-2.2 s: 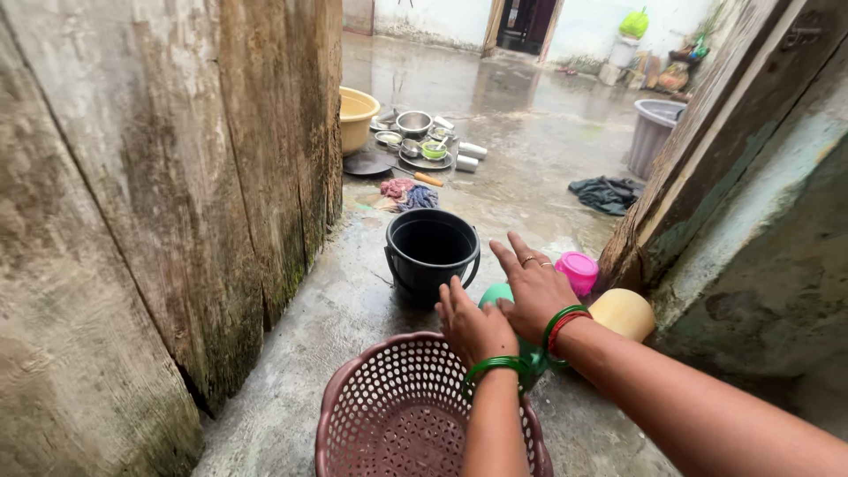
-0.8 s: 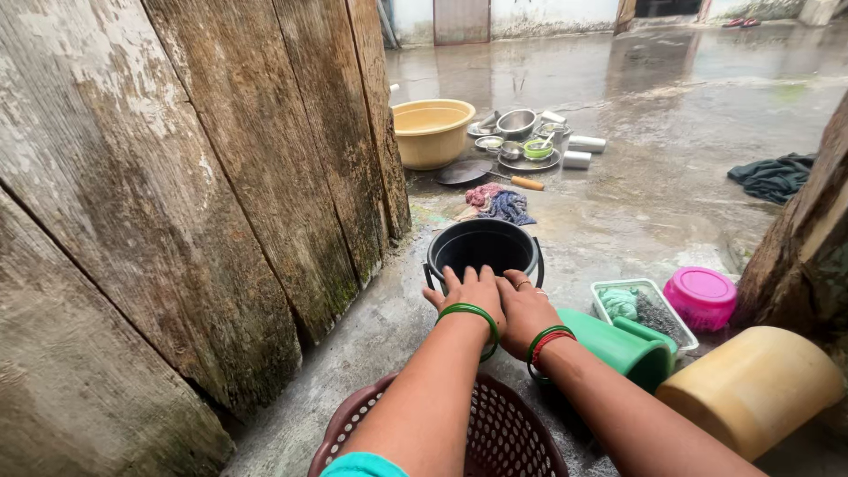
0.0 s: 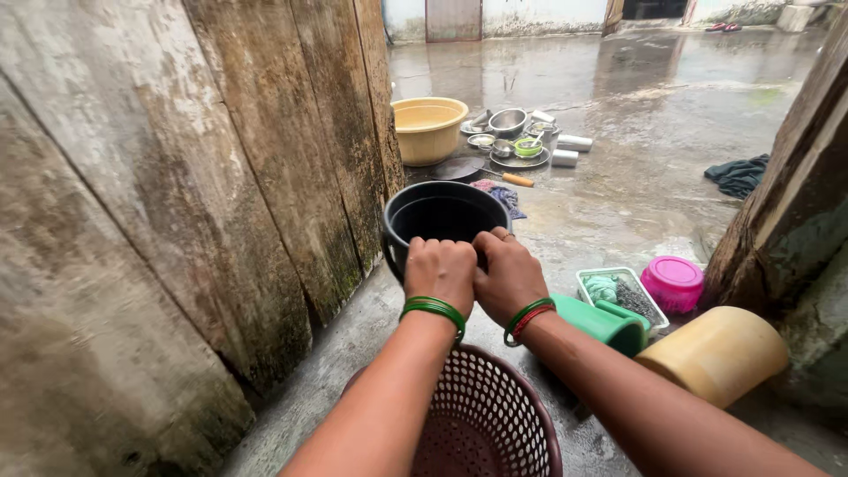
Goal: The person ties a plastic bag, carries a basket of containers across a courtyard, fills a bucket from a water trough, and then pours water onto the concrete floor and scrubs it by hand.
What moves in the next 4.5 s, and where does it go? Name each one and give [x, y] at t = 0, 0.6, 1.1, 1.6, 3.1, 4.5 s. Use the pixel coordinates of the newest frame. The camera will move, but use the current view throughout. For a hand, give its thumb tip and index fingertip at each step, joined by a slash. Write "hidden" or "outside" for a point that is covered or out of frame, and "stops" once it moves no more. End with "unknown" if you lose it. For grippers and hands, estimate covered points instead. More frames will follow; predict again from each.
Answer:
black plastic bucket: [447, 241] [422, 384] [426, 337] [440, 380] stops
green plastic mug: [596, 329] [596, 329] [596, 329] [596, 329] [548, 244] [439, 328]
left hand: [459, 260]/[462, 263] [455, 339]/[442, 331] [458, 373]/[462, 362] [534, 348]/[507, 309] [549, 266]/[538, 282] [399, 347]/[380, 348]
right hand: [476, 261]/[479, 257] [451, 330]/[449, 307] [488, 365]/[474, 349] [544, 336]/[526, 302] [583, 278]/[600, 238] [478, 340]/[478, 285]

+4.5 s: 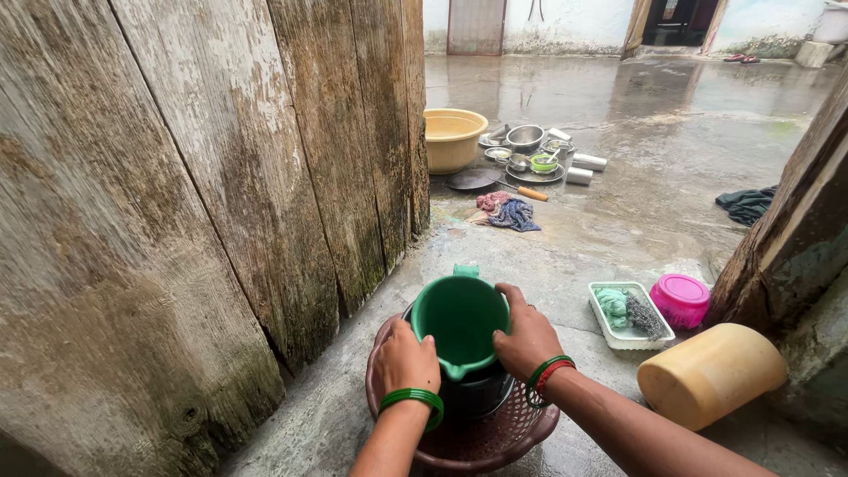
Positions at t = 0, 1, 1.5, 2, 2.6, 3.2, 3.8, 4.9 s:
yellow plastic mug: [712, 374] [712, 374] [712, 374] [719, 363] [695, 367] [681, 377] [644, 340] [477, 270]
left hand: [427, 334]/[409, 335] [439, 342]/[412, 331] [578, 325]/[578, 316] [716, 384]/[697, 363] [671, 407]/[664, 391] [659, 385]/[640, 307] [645, 356]/[631, 332] [484, 308]/[453, 256]
right hand: [500, 333]/[502, 284] [496, 334]/[492, 277] [564, 325]/[576, 289] [732, 366]/[776, 328] [715, 357]/[773, 322] [685, 358]/[707, 341] [652, 375]/[676, 292] [483, 313]/[509, 226]

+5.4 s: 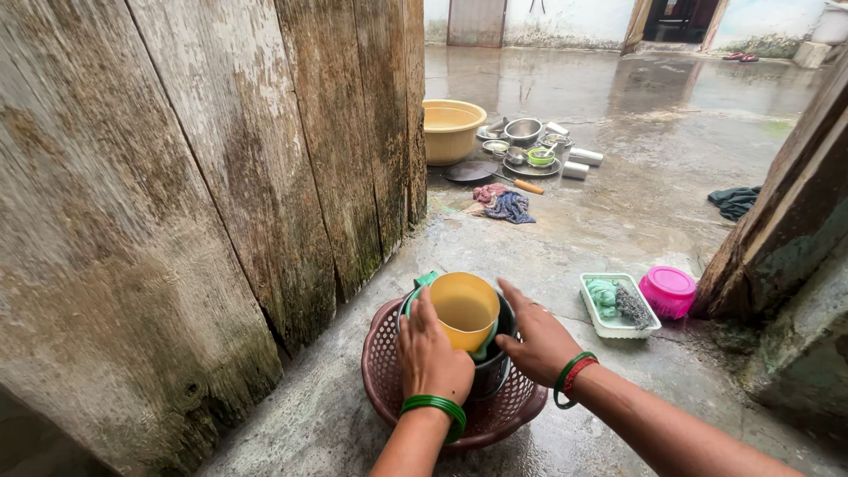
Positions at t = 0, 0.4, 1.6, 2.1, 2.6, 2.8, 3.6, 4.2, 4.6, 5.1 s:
black plastic bucket: [477, 364] [477, 364] [500, 285] [523, 190] outside outside hidden outside outside outside
green plastic mug: [450, 323] [450, 323] [499, 255] [521, 181] outside outside outside outside outside outside
yellow plastic mug: [462, 311] [463, 312] [510, 238] [534, 154] outside outside hidden outside outside outside
maroon perforated plastic basket: [457, 376] [457, 376] [493, 300] [517, 214] outside outside hidden outside outside outside
left hand: [449, 346]/[420, 287] [404, 378]/[348, 334] [456, 331]/[438, 321] [483, 257]/[459, 254] outside outside unknown
right hand: [499, 345]/[501, 280] [511, 343]/[531, 306] [524, 327]/[522, 334] [536, 263]/[534, 262] outside outside outside outside outside outside

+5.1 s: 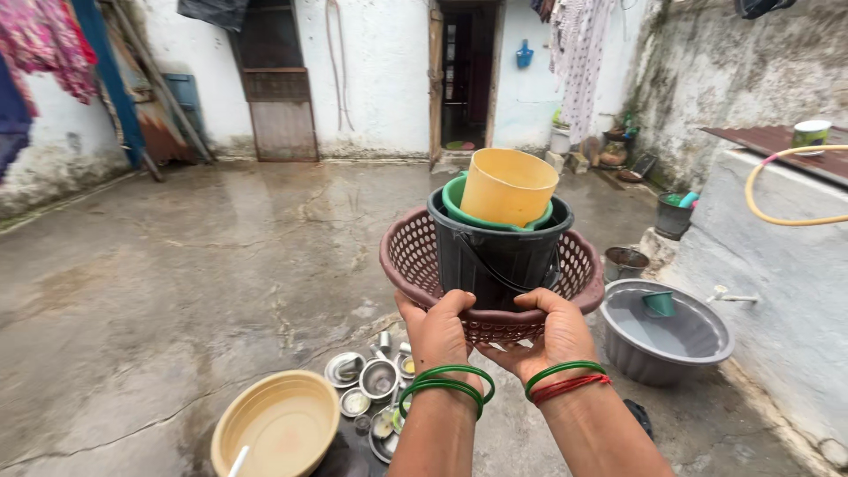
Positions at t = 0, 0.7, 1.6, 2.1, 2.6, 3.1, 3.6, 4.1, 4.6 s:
black plastic bucket: [498, 252] [518, 191] [555, 178] [571, 177] [578, 164] [589, 148] [597, 135] [548, 76] [624, 116]
green plastic mug: [496, 209] [517, 165] [556, 160] [572, 162] [579, 152] [591, 138] [599, 126] [614, 117] [627, 109]
yellow plastic mug: [507, 187] [525, 151] [563, 151] [577, 154] [583, 145] [595, 132] [603, 120] [618, 112] [630, 105]
maroon perforated plastic basket: [492, 274] [514, 206] [550, 187] [567, 184] [574, 169] [585, 153] [594, 139] [608, 128] [620, 119]
left hand: [470, 300]/[421, 270] [501, 218]/[465, 208] [540, 191]/[514, 183] [558, 187]/[537, 181] [565, 171]/[548, 168] [577, 154]/[562, 152] [587, 139]/[574, 137] [596, 127]/[587, 125] [614, 119]/[608, 117]
right hand: [527, 297]/[516, 302] [534, 221]/[520, 226] [564, 199]/[554, 203] [577, 194]/[570, 198] [581, 179]/[576, 182] [592, 161]/[585, 164] [602, 144]/[599, 147] [614, 133]/[611, 136] [623, 123]/[622, 127]

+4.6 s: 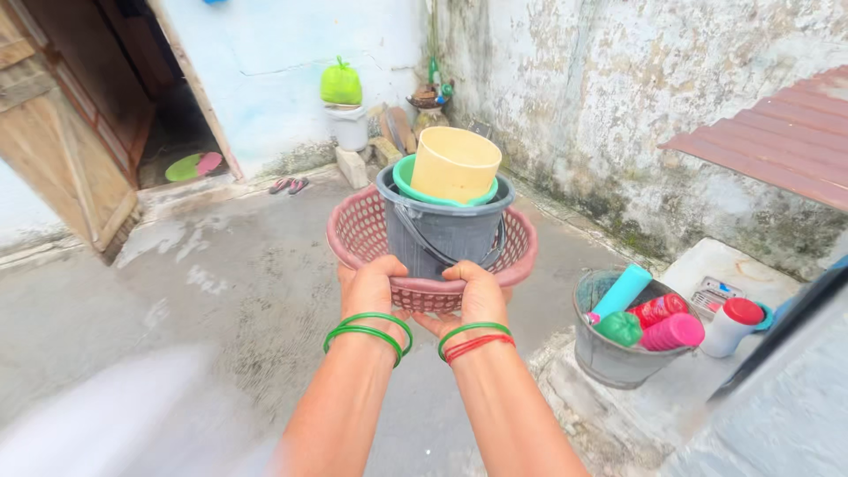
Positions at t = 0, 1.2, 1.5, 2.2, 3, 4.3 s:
black plastic bucket: [444, 225] [516, 105] [533, 94] [605, 90] [690, 146] [756, 266]
green plastic mug: [444, 187] [521, 80] [538, 70] [617, 68] [703, 131] [770, 257]
yellow plastic mug: [456, 163] [530, 65] [546, 57] [629, 56] [717, 125] [784, 258]
maroon perforated plastic basket: [432, 248] [523, 159] [541, 152] [637, 164] [712, 235] [786, 344]
left hand: [404, 271]/[371, 244] [485, 96]/[467, 89] [500, 82]/[485, 77] [563, 72]/[557, 67] [642, 116]/[642, 114] [698, 245]/[707, 233]
right hand: [454, 269]/[452, 270] [516, 106]/[511, 113] [528, 92]/[524, 98] [587, 86]/[584, 92] [663, 139]/[660, 139] [724, 266]/[726, 267]

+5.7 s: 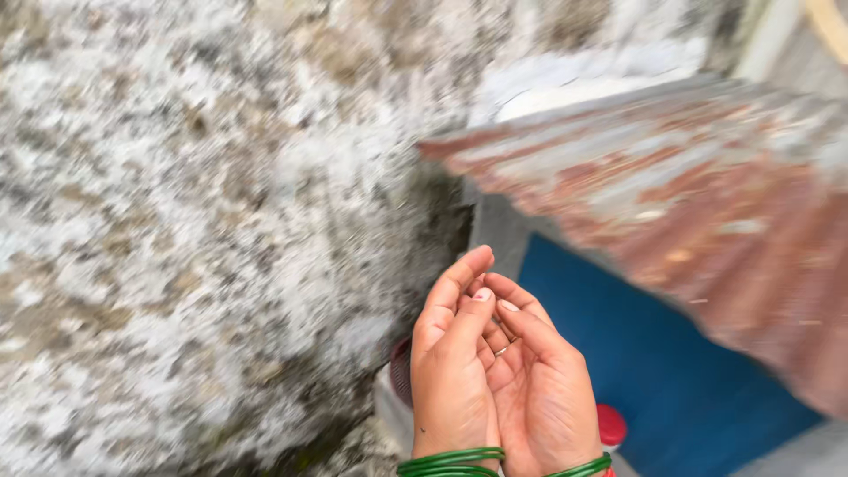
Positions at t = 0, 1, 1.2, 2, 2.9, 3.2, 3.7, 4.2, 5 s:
left hand: [478, 294]/[481, 258] outside outside outside outside outside unknown
right hand: [513, 307]/[493, 283] outside outside outside outside outside unknown

